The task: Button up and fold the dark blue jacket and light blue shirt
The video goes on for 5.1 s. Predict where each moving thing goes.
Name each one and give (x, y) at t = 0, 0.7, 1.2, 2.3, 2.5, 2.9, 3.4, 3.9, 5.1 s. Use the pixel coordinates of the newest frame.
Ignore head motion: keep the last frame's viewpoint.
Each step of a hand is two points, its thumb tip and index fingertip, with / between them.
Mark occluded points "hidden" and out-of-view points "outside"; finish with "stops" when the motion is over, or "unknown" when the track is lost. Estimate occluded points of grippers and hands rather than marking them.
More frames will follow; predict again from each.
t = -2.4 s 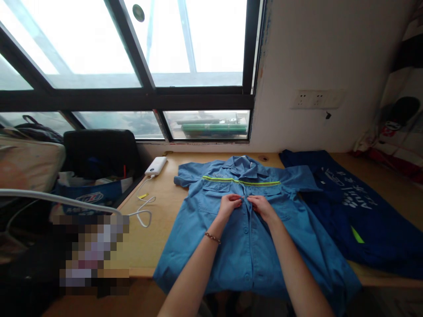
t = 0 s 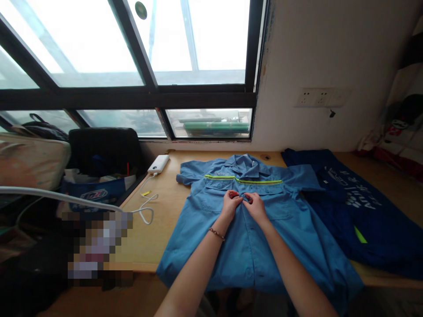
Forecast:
light blue shirt: (246, 213) (246, 202) (247, 204) (247, 205) (248, 205) (247, 206) (246, 206) (246, 205) (246, 199)
left hand: (243, 198)/(236, 193) (245, 185)/(242, 181) (243, 201)/(244, 198) (247, 208)/(243, 207) (248, 206)/(244, 207) (248, 206)/(244, 208) (246, 205)/(239, 203) (247, 209)/(241, 201) (243, 196)/(243, 187)
right hand: (245, 201)/(243, 194) (246, 212)/(250, 209) (256, 208)/(253, 207) (253, 205)/(248, 207) (250, 206)/(248, 207) (246, 209)/(249, 210) (247, 205)/(248, 207) (248, 204)/(250, 209) (244, 225)/(248, 226)

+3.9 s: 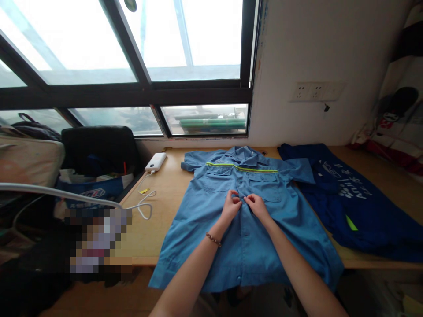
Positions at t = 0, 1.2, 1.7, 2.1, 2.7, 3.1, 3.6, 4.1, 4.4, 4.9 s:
left hand: (243, 202)/(238, 195) (240, 191)/(240, 182) (243, 218)/(242, 214) (247, 218)/(243, 219) (247, 219)/(242, 217) (247, 216)/(242, 219) (245, 216)/(238, 214) (243, 219)/(237, 209) stops
right hand: (244, 198)/(247, 202) (241, 218)/(244, 218) (254, 210)/(250, 209) (253, 215)/(248, 215) (249, 217)/(248, 218) (248, 219)/(249, 223) (245, 220)/(247, 216) (245, 221)/(243, 212) (245, 222)/(243, 207) (248, 224)/(247, 211)

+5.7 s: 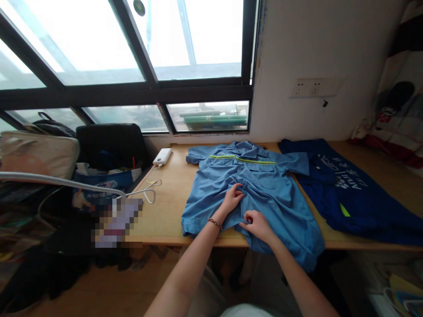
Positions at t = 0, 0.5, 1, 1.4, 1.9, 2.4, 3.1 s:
left hand: (244, 194)/(244, 186) (250, 224)/(250, 218) (246, 223)/(244, 222) (247, 220)/(244, 220) (250, 218)/(246, 220) (251, 217)/(247, 220) (248, 219)/(240, 216)
right hand: (242, 223)/(246, 223) (260, 205)/(258, 207) (251, 223)/(250, 223) (252, 219)/(249, 220) (257, 218)/(253, 221) (248, 221)/(250, 225) (249, 220)/(251, 225)

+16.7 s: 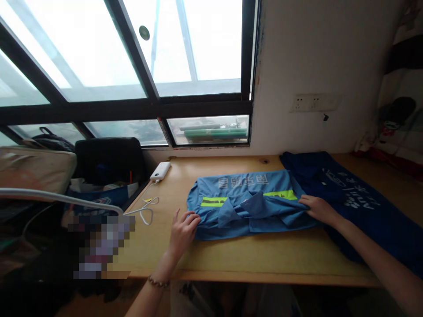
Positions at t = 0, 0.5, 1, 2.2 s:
left hand: (195, 226)/(204, 221) (229, 207)/(227, 203) unknown
right hand: (306, 210)/(298, 209) (264, 198)/(268, 203) (273, 206)/(272, 204) (278, 218)/(280, 214)

